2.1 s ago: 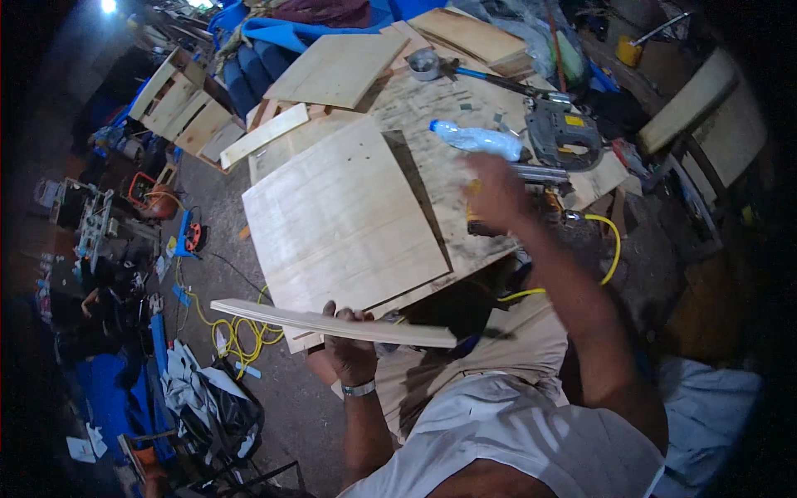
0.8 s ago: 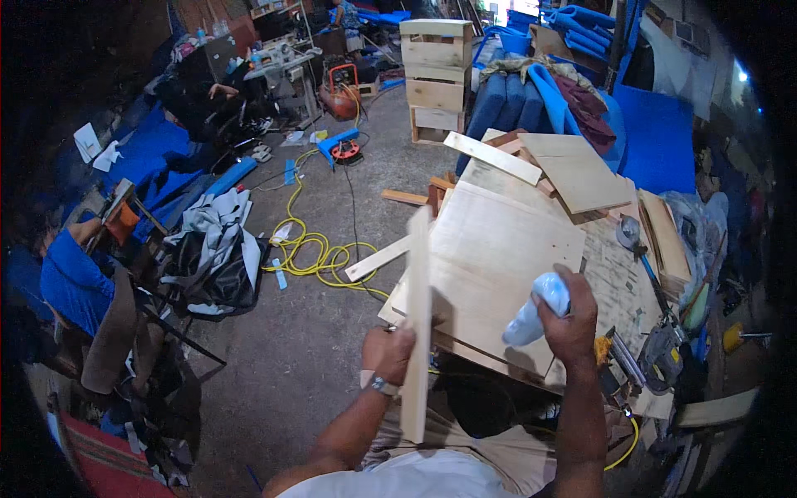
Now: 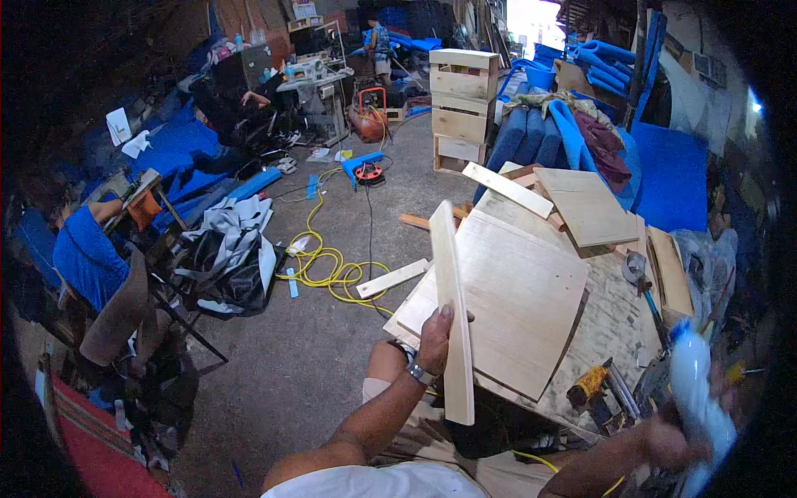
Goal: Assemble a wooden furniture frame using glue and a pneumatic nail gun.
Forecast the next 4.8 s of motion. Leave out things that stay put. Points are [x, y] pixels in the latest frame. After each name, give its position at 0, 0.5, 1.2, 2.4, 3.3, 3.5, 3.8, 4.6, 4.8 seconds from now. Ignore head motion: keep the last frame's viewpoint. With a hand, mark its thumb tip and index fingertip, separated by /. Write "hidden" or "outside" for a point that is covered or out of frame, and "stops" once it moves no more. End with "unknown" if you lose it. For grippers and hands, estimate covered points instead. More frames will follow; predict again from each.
narrow wooden plank: [455, 311] [435, 304] [507, 386] [513, 394] [517, 378] [521, 382] [518, 381] [512, 357] [519, 362]
plastic glue bottle with blue cap: [697, 398] [705, 409] [643, 295] [633, 302] [588, 396] [622, 351] [637, 345] [528, 448] [578, 394]
left hand: [452, 307]/[467, 315] [420, 297]/[441, 298] [501, 371]/[498, 397] [514, 375]/[510, 404] [516, 366]/[523, 384] [518, 367]/[514, 390] [512, 368]/[505, 397] [511, 338]/[523, 359] [517, 339]/[525, 362]
right hand: [658, 381]/[689, 347] [598, 347]/[616, 343] [622, 285]/[630, 286] [607, 301]/[620, 289] [604, 317]/[609, 298] [612, 313]/[617, 298] [618, 315]/[630, 300] [530, 386]/[545, 374] [547, 365]/[563, 354]

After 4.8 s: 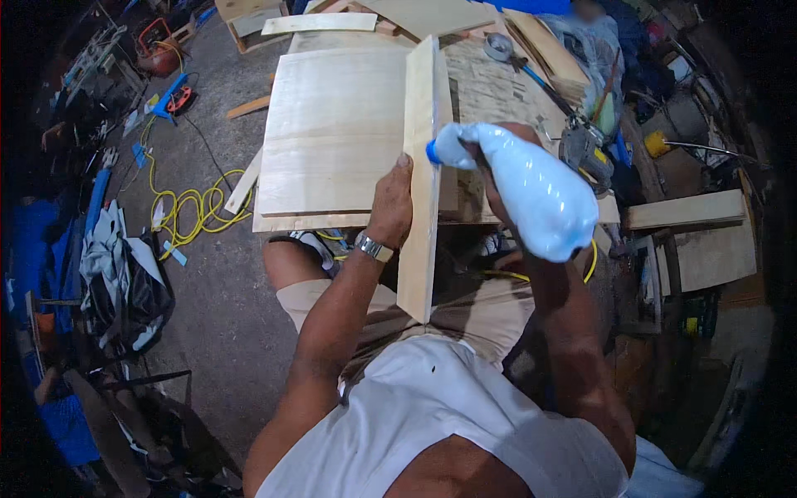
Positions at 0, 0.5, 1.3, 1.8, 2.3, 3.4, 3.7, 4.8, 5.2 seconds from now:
narrow wooden plank: [421, 177] [381, 136] [254, 200] [363, 121] [372, 95] [311, 135] [275, 126] [546, 132] [448, 271]
plastic glue bottle with blue cap: [521, 184] [509, 293] [497, 115] stops
large square plywood panel: [355, 131] [355, 131] [355, 131] [355, 131] [355, 131] [355, 131] [355, 131] [358, 132] [363, 105]
left hand: [402, 151]/[428, 173] [358, 115]/[389, 132] [237, 197]/[252, 184] [327, 145]/[340, 133] [339, 121]/[375, 103] [318, 147]/[332, 133] [309, 127]/[303, 124] [283, 161]/[265, 165] [266, 110]/[261, 128]
right hand: [458, 163]/[471, 144] [442, 182]/[458, 158] [500, 100]/[482, 108] [472, 192]/[464, 176] [477, 157]/[514, 123] [426, 202]/[473, 148] [444, 214]/[493, 149] [595, 261]/[590, 247] [547, 288]/[551, 274]

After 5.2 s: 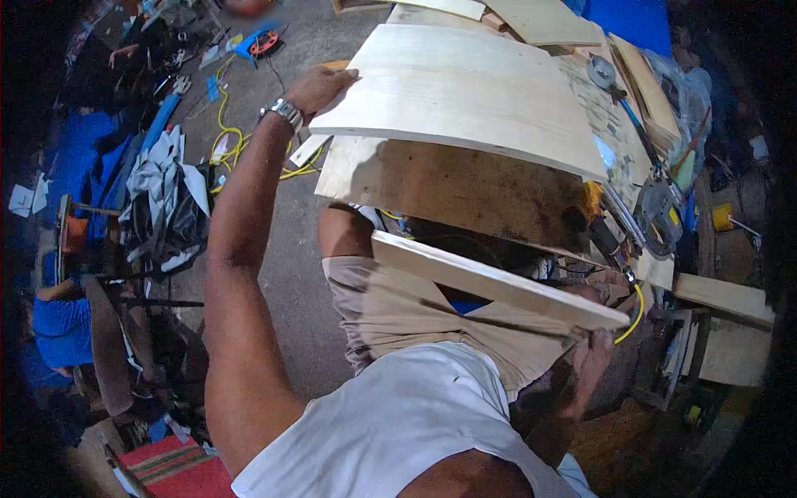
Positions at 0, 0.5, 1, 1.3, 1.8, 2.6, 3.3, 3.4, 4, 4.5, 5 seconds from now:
narrow wooden plank: [498, 284] [449, 189] [433, 186] [427, 189] [434, 190] [446, 189] [447, 182] stops
large square plywood panel: [458, 93] [454, 98] [459, 107] [454, 111] [455, 113] [444, 118] [427, 119] [428, 118] [430, 120] [435, 117] [445, 119]
left hand: [357, 74]/[348, 90] [352, 87]/[346, 94] [341, 88]/[340, 97] [341, 94]/[338, 101] [345, 93]/[341, 103] [323, 172]/[320, 156] [333, 163]/[332, 152] [333, 163]/[333, 152] [333, 161]/[333, 153] [334, 170]/[330, 155] [323, 161]/[330, 158]
right hand: [586, 332]/[594, 320] [546, 229]/[542, 228] [546, 233]/[551, 226] [542, 227]/[547, 219] [538, 226]/[548, 222] [565, 213]/[559, 205] [575, 210]/[574, 202] [575, 209]/[574, 202] [572, 207]/[564, 206] [558, 218]/[564, 209] [553, 220]/[557, 212]

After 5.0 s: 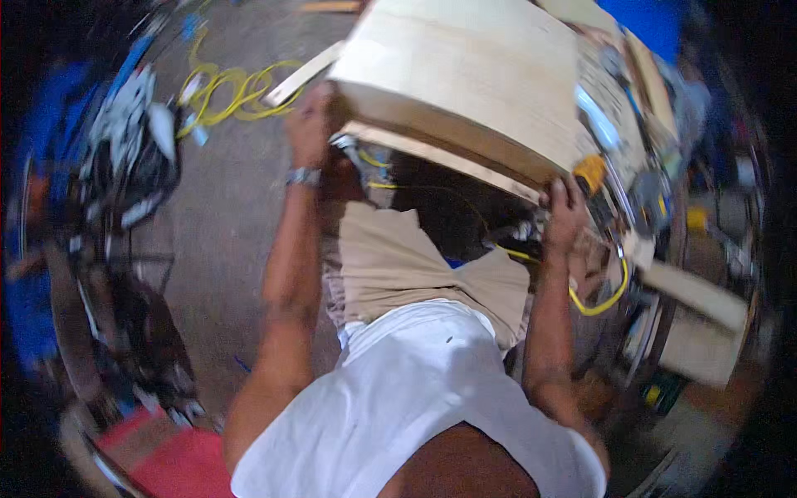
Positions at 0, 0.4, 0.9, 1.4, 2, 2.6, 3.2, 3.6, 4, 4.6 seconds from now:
large square plywood panel: [467, 65] [485, 65] [488, 64] [476, 78] [468, 80] [481, 72] [484, 77] stops
yellow pneumatic nail gun: [600, 189] [600, 189] [600, 189] [600, 189] [600, 189] [600, 189] [600, 189] [603, 186] [598, 190] [621, 206]
left hand: [325, 90]/[330, 89] [309, 70]/[311, 77] [298, 75]/[297, 80] [316, 90]/[313, 67] [324, 92]/[327, 71] [314, 88]/[315, 88] [308, 75]/[308, 89] [365, 48]/[341, 28] [481, 64]/[465, 45] [476, 61]/[464, 51]
right hand: [559, 183]/[561, 176] [551, 182]/[555, 170] [551, 171]/[558, 161] [562, 177]/[567, 153] [567, 181]/[569, 160] [550, 182]/[553, 178] [563, 163]/[555, 177] [593, 207]/[608, 188] [598, 207]/[607, 194] [629, 205]/[618, 223]

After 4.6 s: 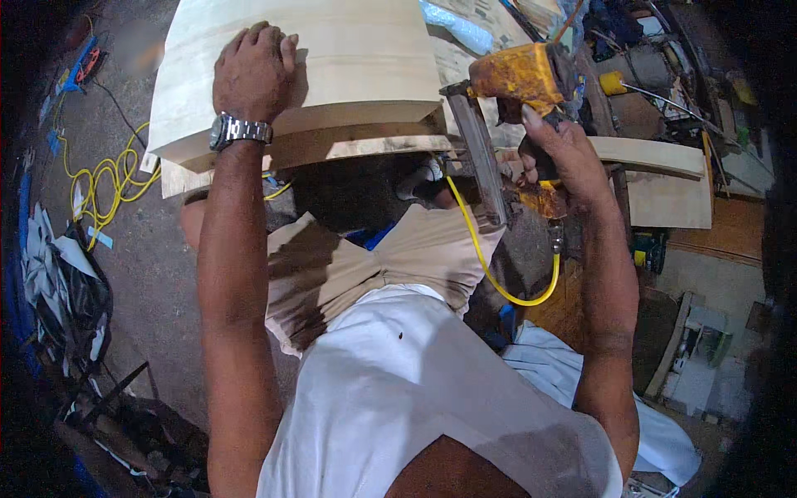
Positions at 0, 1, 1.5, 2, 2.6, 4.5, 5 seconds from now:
yellow pneumatic nail gun: [517, 118] [501, 103] [480, 99] [456, 93] [428, 86] [192, 115] [212, 110]
left hand: [289, 39]/[275, 35] [288, 39]/[277, 29] [284, 34]/[275, 34] [284, 32]/[274, 36] [218, 24]/[239, 23] [178, 174]/[173, 159] [181, 176]/[178, 159]
right hand: [526, 116]/[521, 138] [505, 94]/[512, 126] [481, 92]/[496, 124] [451, 85]/[473, 115] [419, 79]/[450, 109] [144, 114]/[215, 111] [162, 112]/[240, 111]

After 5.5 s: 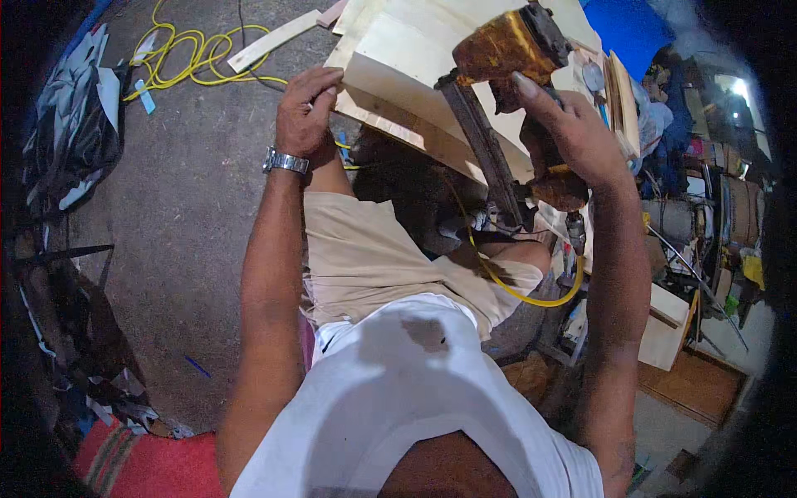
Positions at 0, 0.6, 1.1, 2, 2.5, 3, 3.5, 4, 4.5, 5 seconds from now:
narrow wooden plank: [433, 107] [433, 107] [433, 107] [433, 107] [433, 107] [433, 107] [430, 124] [442, 132] [494, 161] [527, 155]
large square plywood panel: [436, 35] [436, 35] [436, 35] [436, 35] [436, 35] [436, 35] [555, 74] [574, 68] [667, 110] [736, 203]
yellow pneumatic nail gun: [511, 102] [543, 133] [559, 151] [583, 176] [637, 209] [589, 228] [588, 206] stops
left hand: [330, 91]/[339, 75] [327, 92]/[337, 75] [325, 92]/[336, 75] [320, 91]/[331, 74] [314, 91]/[320, 80] [275, 51]/[295, 57] [358, 7]/[352, 12] [364, 23]/[368, 29] [442, 44]/[446, 46] [323, 63]/[350, 53]
right hand: [519, 83]/[514, 119] [549, 113]/[535, 142] [565, 135]/[549, 162] [583, 159]/[568, 187] [612, 221]/[619, 207] [562, 240]/[573, 213] [554, 217]/[573, 196] [540, 270]/[560, 263] [520, 265]/[536, 256] [507, 251]/[521, 238]

